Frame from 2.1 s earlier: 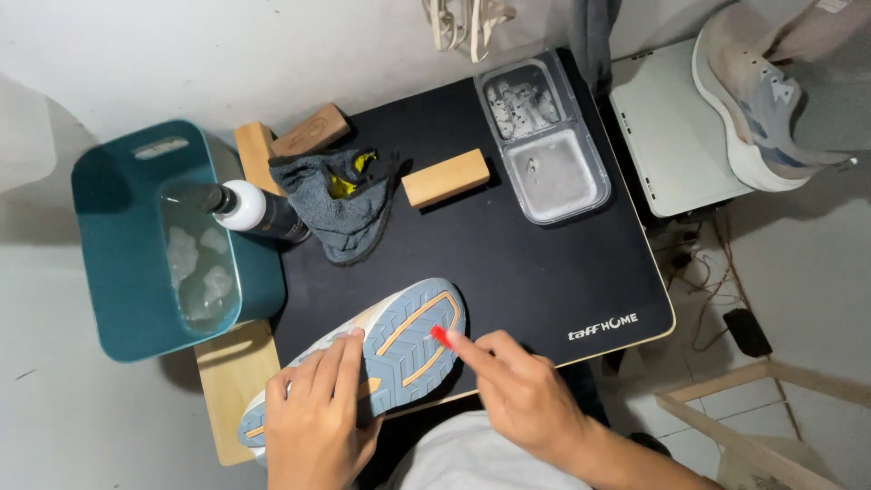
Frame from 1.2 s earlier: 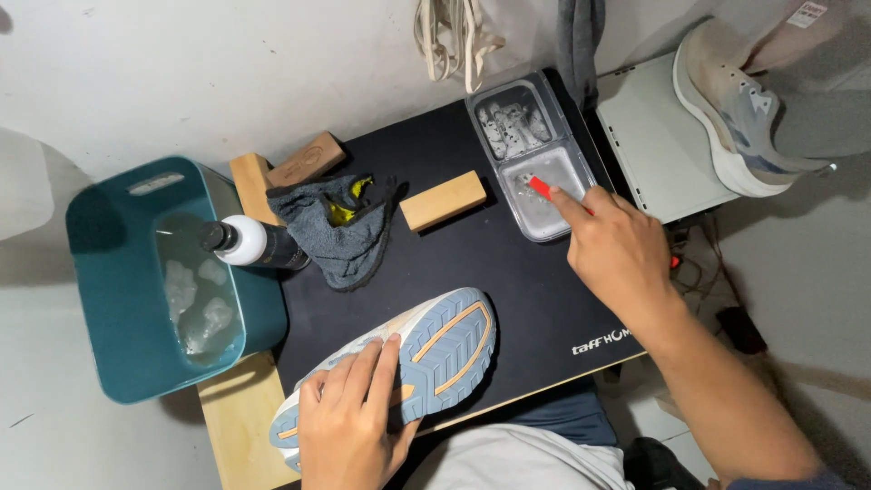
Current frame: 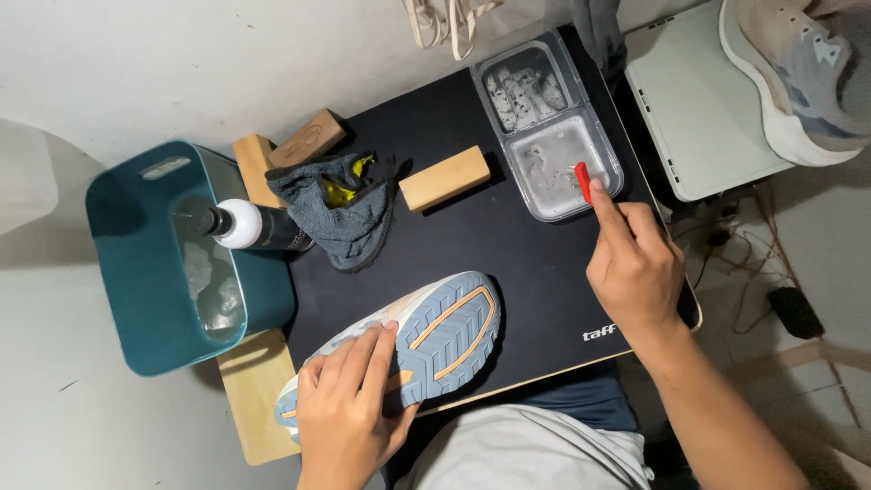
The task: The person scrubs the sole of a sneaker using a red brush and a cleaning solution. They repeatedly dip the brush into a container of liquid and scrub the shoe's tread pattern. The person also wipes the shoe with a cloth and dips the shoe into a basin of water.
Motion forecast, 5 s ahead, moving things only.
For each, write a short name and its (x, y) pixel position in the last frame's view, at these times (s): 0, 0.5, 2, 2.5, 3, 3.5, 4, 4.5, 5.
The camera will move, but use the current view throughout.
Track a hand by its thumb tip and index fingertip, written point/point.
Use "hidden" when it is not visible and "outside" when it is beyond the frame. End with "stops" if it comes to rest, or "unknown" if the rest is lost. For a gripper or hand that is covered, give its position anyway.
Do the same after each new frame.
white sneaker with blue and orange sole: (391, 354) (393, 355) (399, 379) (383, 371) (384, 365) stops
red long-handled brush: (588, 193) (584, 195) (581, 198) (568, 196) (564, 216) (481, 292) (502, 312) (487, 293) (502, 301)
left hand: (413, 391)/(390, 327) (443, 387)/(393, 317) (476, 421)/(416, 348) (451, 393)/(419, 310) (458, 389)/(416, 303) (457, 387)/(418, 302) (461, 386)/(418, 296) stops
right hand: (615, 213)/(596, 183) (613, 218)/(592, 187) (611, 217)/(590, 203) (612, 227)/(575, 201) (593, 236)/(574, 218) (523, 312)/(485, 291) (552, 342)/(509, 311) (535, 318)/(496, 291) (547, 327)/(509, 300)

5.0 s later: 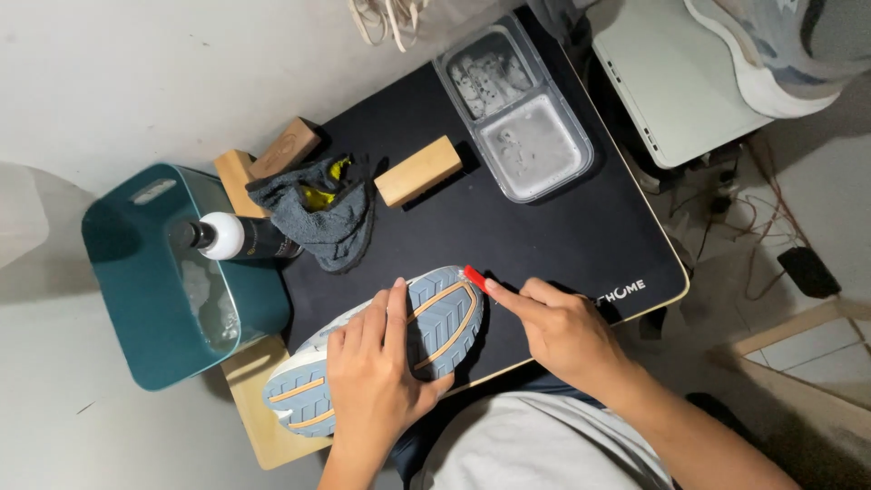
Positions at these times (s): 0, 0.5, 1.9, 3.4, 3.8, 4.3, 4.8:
white sneaker with blue and orange sole: (376, 351) (371, 356) (359, 356) (365, 362) (346, 375) (353, 373) (363, 350)
red long-handled brush: (487, 286) (546, 182) (523, 147) (523, 147) (523, 147) (471, 139) (488, 129)
left hand: (451, 374)/(398, 284) (447, 378)/(393, 288) (438, 382)/(384, 288) (432, 387)/(400, 362) (419, 385)/(386, 322) (436, 384)/(370, 297) (437, 373)/(345, 340)
right hand: (530, 305)/(489, 282) (560, 191)/(559, 191) (505, 302)/(508, 315) (73, 317)/(101, 335) (152, 308)/(103, 343) (462, 158)/(454, 131) (527, 134)/(498, 117)

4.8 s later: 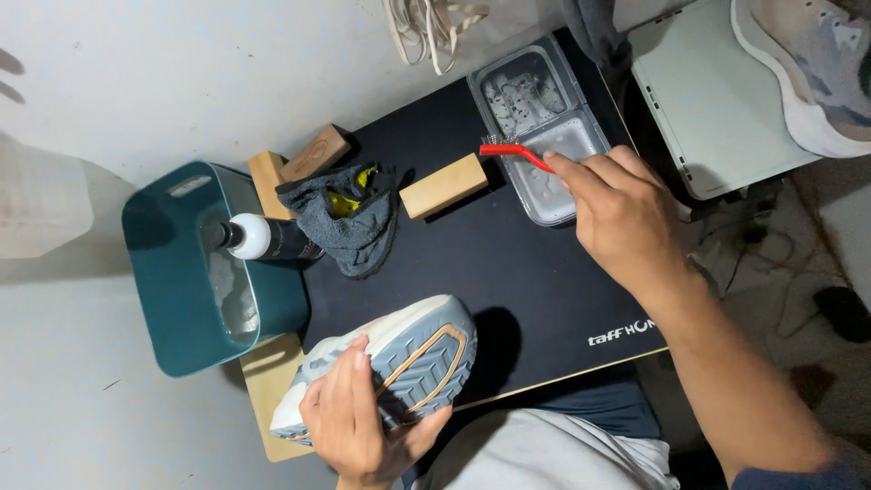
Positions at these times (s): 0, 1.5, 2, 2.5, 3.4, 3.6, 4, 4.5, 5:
white sneaker with blue and orange sole: (378, 370) (428, 348) (430, 350) (426, 351) (424, 357) (423, 357) (425, 358) (420, 362) (418, 366)
red long-handled brush: (533, 159) (539, 317) (542, 322) (547, 313) (554, 315) (539, 299) (539, 304) (553, 346) (546, 312)
left hand: (448, 406)/(362, 357) (490, 390)/(464, 283) (492, 395)/(465, 285) (489, 392)/(464, 283) (489, 396)/(463, 292) (489, 394)/(461, 291) (489, 398)/(464, 293) (491, 397)/(461, 297) (490, 398)/(459, 300)
right hand: (574, 174)/(547, 155) (590, 351)/(557, 316) (602, 374)/(560, 325) (598, 355)/(561, 316) (618, 366)/(566, 321) (595, 340)/(546, 301) (597, 350)/(549, 311) (605, 412)/(567, 361) (589, 376)/(556, 329)

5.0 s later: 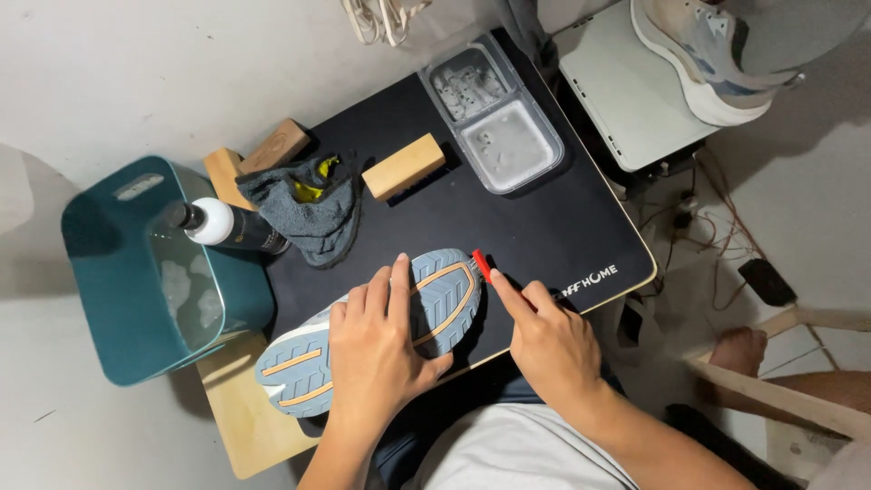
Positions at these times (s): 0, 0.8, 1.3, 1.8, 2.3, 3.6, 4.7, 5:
white sneaker with blue and orange sole: (370, 332) (369, 336) (366, 335) (367, 331) (368, 332) (414, 356) (416, 386) (373, 393)
red long-handled brush: (490, 275) (490, 295) (493, 303) (482, 264) (497, 289) (554, 280) (520, 271) (527, 160)
left hand: (447, 354)/(400, 257) (449, 353)/(396, 261) (448, 352)/(397, 261) (447, 348)/(398, 258) (449, 351)/(400, 258) (483, 390)/(395, 382) (471, 433)/(423, 322) (446, 431)/(349, 328)
right hand: (534, 314)/(497, 277) (529, 345)/(497, 296) (530, 349)/(502, 303) (514, 309)/(490, 261) (541, 336)/(505, 289) (526, 312)/(507, 284) (496, 308)/(479, 287) (563, 184)/(536, 165)

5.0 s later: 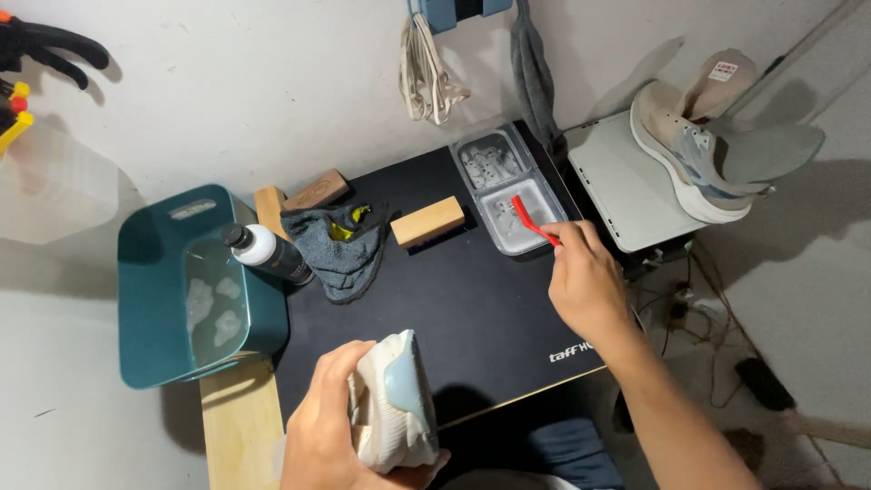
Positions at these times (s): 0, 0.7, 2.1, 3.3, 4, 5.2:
white sneaker with blue and orange sole: (385, 408) (361, 413) (375, 406) (428, 337) (425, 326) (398, 350)
left hand: (446, 456)/(373, 345) (428, 460)/(341, 355) (443, 451)/(360, 347) (453, 354)/(452, 308) (459, 329)/(462, 318) (451, 404)/(433, 290)
right hand: (565, 251)/(544, 232) (553, 233)/(537, 223) (561, 246)/(547, 235) stops

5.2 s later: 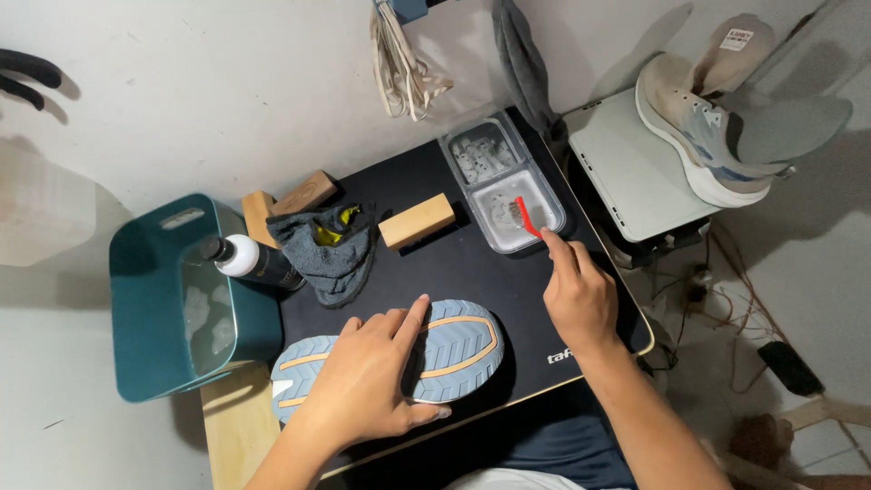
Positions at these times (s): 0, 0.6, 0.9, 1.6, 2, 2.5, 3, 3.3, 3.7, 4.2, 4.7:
white sneaker with blue and orange sole: (389, 361) (390, 355) (389, 350) (387, 360) (405, 398) (407, 395) (396, 398) (390, 404) (393, 386) (385, 364) (382, 356)
red long-handled brush: (531, 226) (531, 226) (529, 225) (533, 229) (545, 228) (545, 227) (545, 227) (554, 232) stops
left hand: (445, 415)/(424, 296) (448, 386)/(420, 294) (456, 381)/(418, 290) (454, 390)/(417, 296) (381, 388)/(434, 313) (400, 372)/(442, 317) (379, 360)/(439, 327) (380, 360)/(440, 331) (424, 327)/(413, 321) (426, 375)/(386, 319) (417, 378)/(376, 303)

